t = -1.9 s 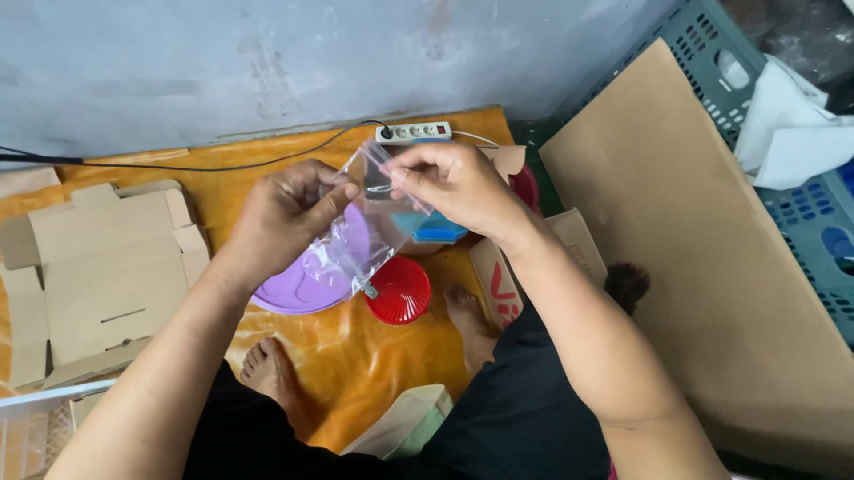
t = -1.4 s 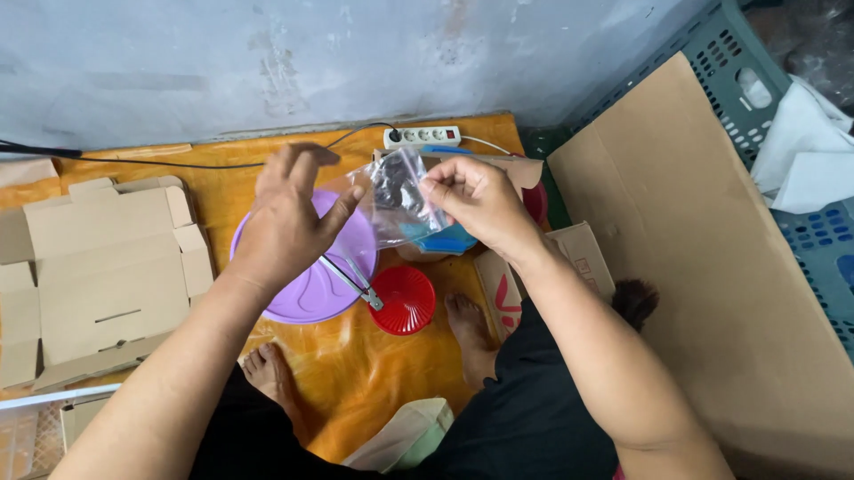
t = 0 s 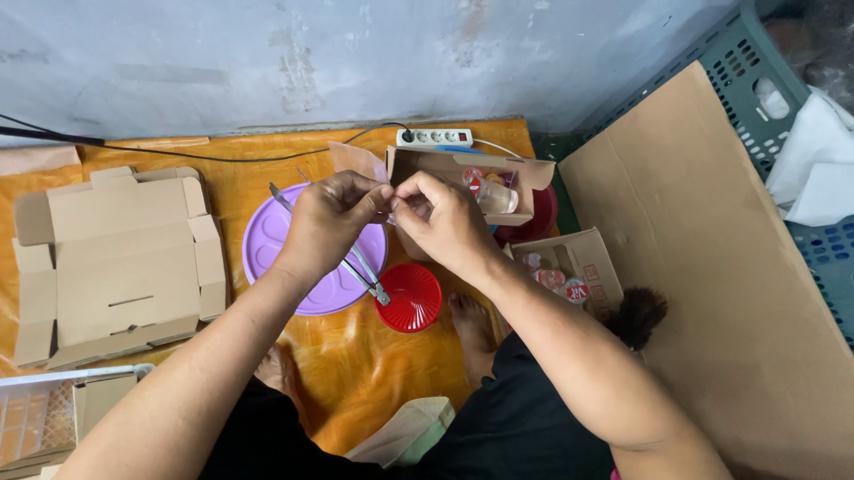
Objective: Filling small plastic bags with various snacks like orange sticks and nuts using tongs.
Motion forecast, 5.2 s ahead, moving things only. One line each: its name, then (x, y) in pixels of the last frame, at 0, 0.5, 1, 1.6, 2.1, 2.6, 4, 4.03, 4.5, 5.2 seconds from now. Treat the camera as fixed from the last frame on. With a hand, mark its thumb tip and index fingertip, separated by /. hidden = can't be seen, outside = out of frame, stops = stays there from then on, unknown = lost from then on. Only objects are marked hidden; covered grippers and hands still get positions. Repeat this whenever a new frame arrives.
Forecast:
small clear plastic bag: (374, 180) (395, 205) (387, 194) (388, 179) (352, 171) (261, 196) (238, 174) (239, 172) (239, 181) (266, 201)
metal tongs: (340, 249) (340, 249) (340, 249) (340, 249) (340, 249) (332, 232) (212, 316) (212, 317) (49, 346) (180, 333)
round purple lid: (315, 251) (315, 251) (315, 251) (315, 251) (315, 251) (315, 251) (281, 240) (276, 240) (161, 290) (190, 326)
left hand: (391, 189)/(391, 191) (380, 192)/(379, 192) (379, 211)/(364, 205) (355, 216)/(361, 202) (315, 184)/(313, 181) (212, 194)/(207, 194) (164, 178)/(166, 185) (164, 176)/(165, 183) (162, 185)/(165, 185) (204, 193)/(205, 190)
right hand: (395, 204)/(396, 198) (416, 183)/(415, 182) (392, 207)/(396, 184) (416, 186)/(398, 148) (354, 205)/(389, 154) (348, 274)/(367, 233) (297, 303)/(294, 305) (287, 304)/(285, 306) (182, 377)/(189, 348) (247, 362)/(257, 336)

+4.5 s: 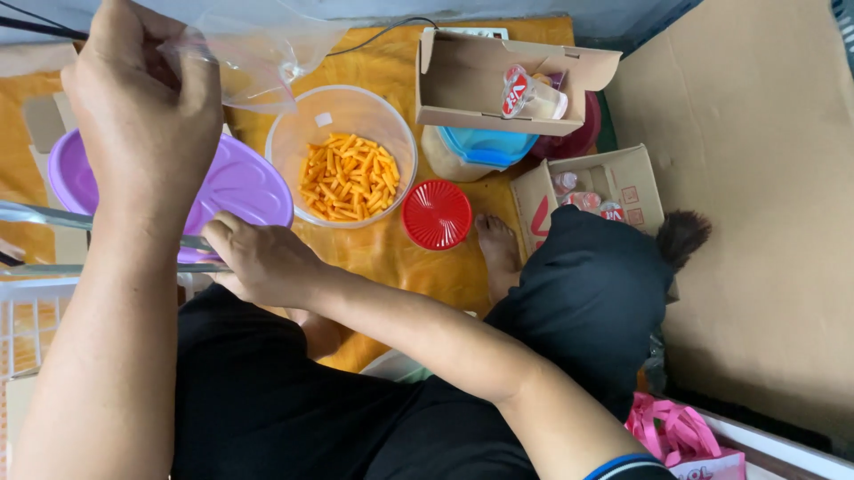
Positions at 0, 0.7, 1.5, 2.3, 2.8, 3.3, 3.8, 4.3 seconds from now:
small clear plastic bag: (260, 56) (289, 90) (283, 104) (293, 110) (308, 112) (305, 125) (324, 128) (325, 133)
metal tongs: (83, 243) (207, 239) (301, 161) (365, 189) (374, 186) (394, 177) (387, 137) (393, 155)
round purple lid: (187, 187) (220, 231) (292, 267) stops
bunch of orange snack sticks: hidden hidden hidden hidden hidden hidden (302, 95) (320, 123)
left hand: (173, 55)/(177, 55) (220, 78)/(221, 75) (238, 91)/(247, 96) (249, 97)/(255, 106) (269, 100)/(276, 110) (267, 109)/(275, 123) (300, 121)/(298, 120) (297, 122)/(301, 130)
right hand: (217, 280)/(222, 251) (279, 271)/(286, 247) (344, 193)/(369, 179) (398, 206)/(401, 199) (406, 196)/(409, 199) (435, 202)/(455, 194) (459, 196)/(468, 166) (459, 207)/(465, 180)

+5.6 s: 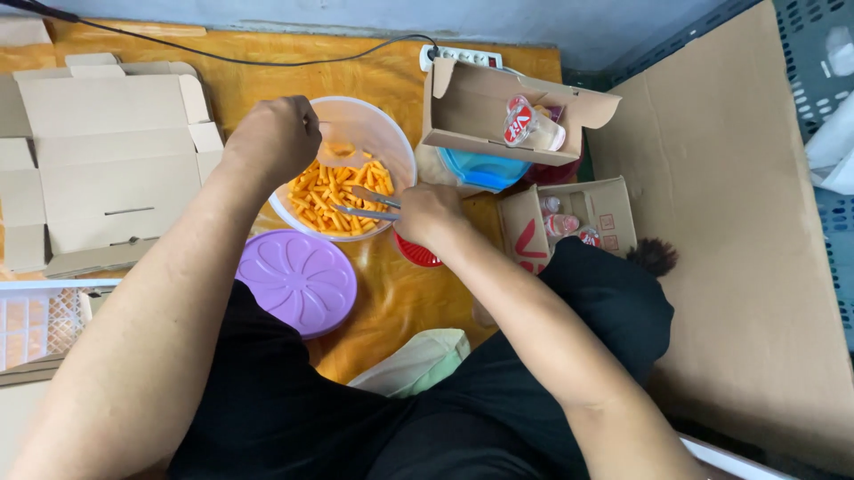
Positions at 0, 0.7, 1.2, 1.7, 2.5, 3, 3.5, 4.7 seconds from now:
small clear plastic bag: (340, 144) (338, 145) (340, 144) (323, 134) (333, 147) (332, 150) (333, 146) (327, 125)
metal tongs: (375, 205) (352, 206) (349, 210) (371, 200) (423, 164) (419, 175) (428, 170) (365, 188)
bunch of orange snack sticks: (339, 148) (336, 149) (339, 148) (323, 137) (330, 151) hidden hidden hidden
bunch of orange snack sticks: hidden hidden hidden hidden (338, 111) (331, 136) (332, 146) hidden
left hand: (307, 122)/(308, 130) (304, 125)/(304, 131) (306, 125)/(309, 132) (280, 113)/(284, 124) (307, 131)/(299, 134) (306, 137)/(304, 140) (300, 129)/(303, 138) (288, 107)/(297, 108)
right hand: (395, 223)/(412, 212) (377, 211)/(386, 203) (380, 217)/(383, 210) (396, 212)/(392, 217) (487, 211)/(483, 190) (472, 216)/(470, 186) (478, 214)/(483, 180) (398, 193)/(390, 183)

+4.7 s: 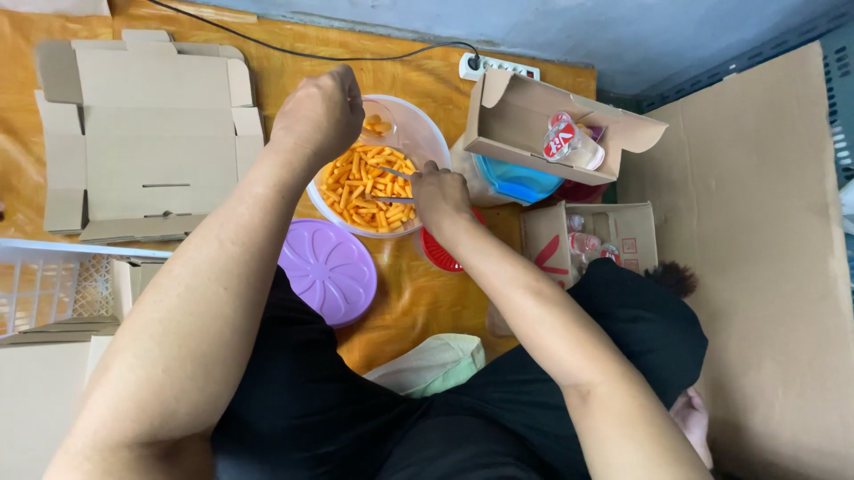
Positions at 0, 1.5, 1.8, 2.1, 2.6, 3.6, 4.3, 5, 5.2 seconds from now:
small clear plastic bag: (376, 124) (381, 136) (377, 136) (369, 132) (365, 134) (381, 138) (387, 141) (409, 157) (389, 150)
metal tongs: (399, 188) (392, 195) (398, 195) (417, 196) (488, 201) (463, 180) (471, 192) (465, 187) (461, 183)
left hand: (343, 103)/(350, 105) (354, 109)/(353, 112) (347, 107)/(347, 111) (336, 103)/(337, 108) (333, 107)/(336, 111) (353, 120)/(356, 124) (370, 115)/(367, 123) (399, 141)/(401, 136) (372, 130)/(375, 125)
right hand: (431, 196)/(424, 186) (412, 212)/(418, 199) (422, 210)/(429, 208) (446, 215)/(447, 208) (541, 242)/(539, 215) (508, 238)/(517, 195) (521, 233)/(514, 206) (501, 224)/(497, 198) (504, 223)/(501, 198)

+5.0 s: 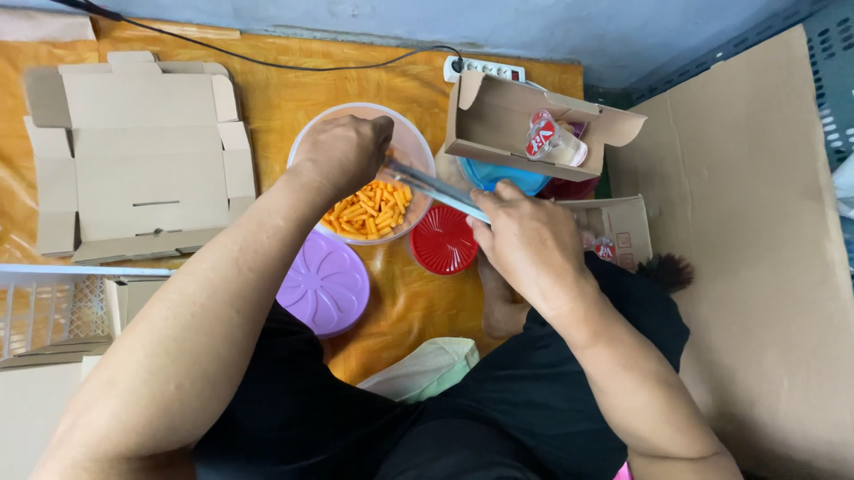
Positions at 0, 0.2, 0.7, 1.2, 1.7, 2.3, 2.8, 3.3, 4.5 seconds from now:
small clear plastic bag: (387, 163) (368, 156) (348, 146) (348, 128) (350, 130) (334, 133) (357, 149) (357, 160) (372, 137)
metal tongs: (438, 189) (432, 185) (461, 199) (391, 198) (366, 193) (441, 207) (467, 174) (464, 139) (506, 85)
left hand: (376, 147)/(378, 142) (349, 137)/(353, 132) (324, 99)/(319, 109) (322, 104)/(318, 108) (325, 103)/(320, 107) (306, 99)/(304, 107) (342, 118)/(338, 122) (351, 118)/(348, 127) (355, 120)/(357, 120)
right hand: (475, 225)/(471, 199) (477, 223)/(473, 198) (495, 234)/(503, 199) (427, 208)/(425, 211) (401, 202)/(396, 204) (479, 229)/(478, 205) (520, 218)/(514, 191) (515, 208)/(522, 177) (503, 164)/(506, 153)

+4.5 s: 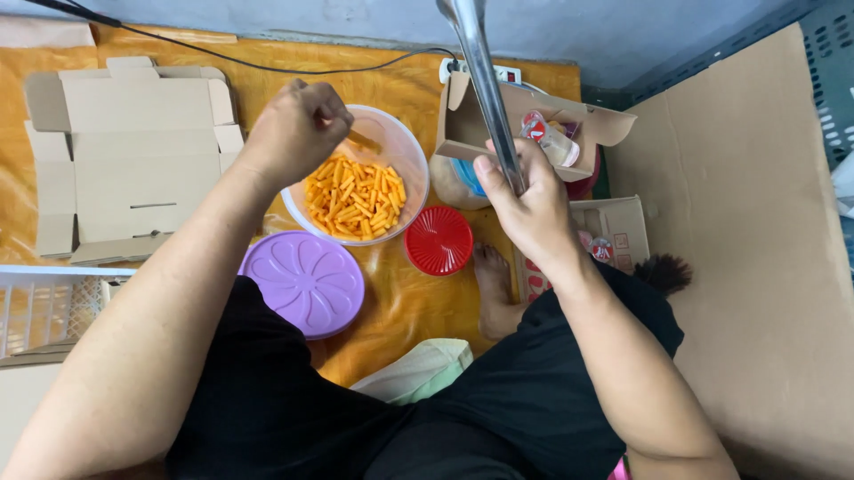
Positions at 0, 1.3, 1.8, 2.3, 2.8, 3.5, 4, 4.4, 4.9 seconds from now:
small clear plastic bag: (358, 140) (337, 130) (335, 134) (335, 136) (344, 147) (341, 123) (337, 132) stops
metal tongs: (486, 87) (348, 193) (354, 195) (440, 190) (444, 166) (409, 186) (365, 178) (356, 176) (355, 174)
left hand: (341, 123)/(343, 123) (318, 101)/(312, 110) (317, 106)/(313, 116) (314, 107)/(308, 118) (324, 117)/(321, 126) (314, 92)/(308, 104) (311, 100)/(310, 111) (315, 102)/(312, 110) (318, 104)/(312, 113)
right hand: (483, 165)/(488, 154) (385, 205)/(382, 203) (378, 209)/(387, 206) (503, 224)/(492, 198) (501, 209)/(498, 175) (444, 213)/(450, 183) (402, 190)/(397, 183) (401, 194)/(390, 178) (395, 191)/(390, 182)

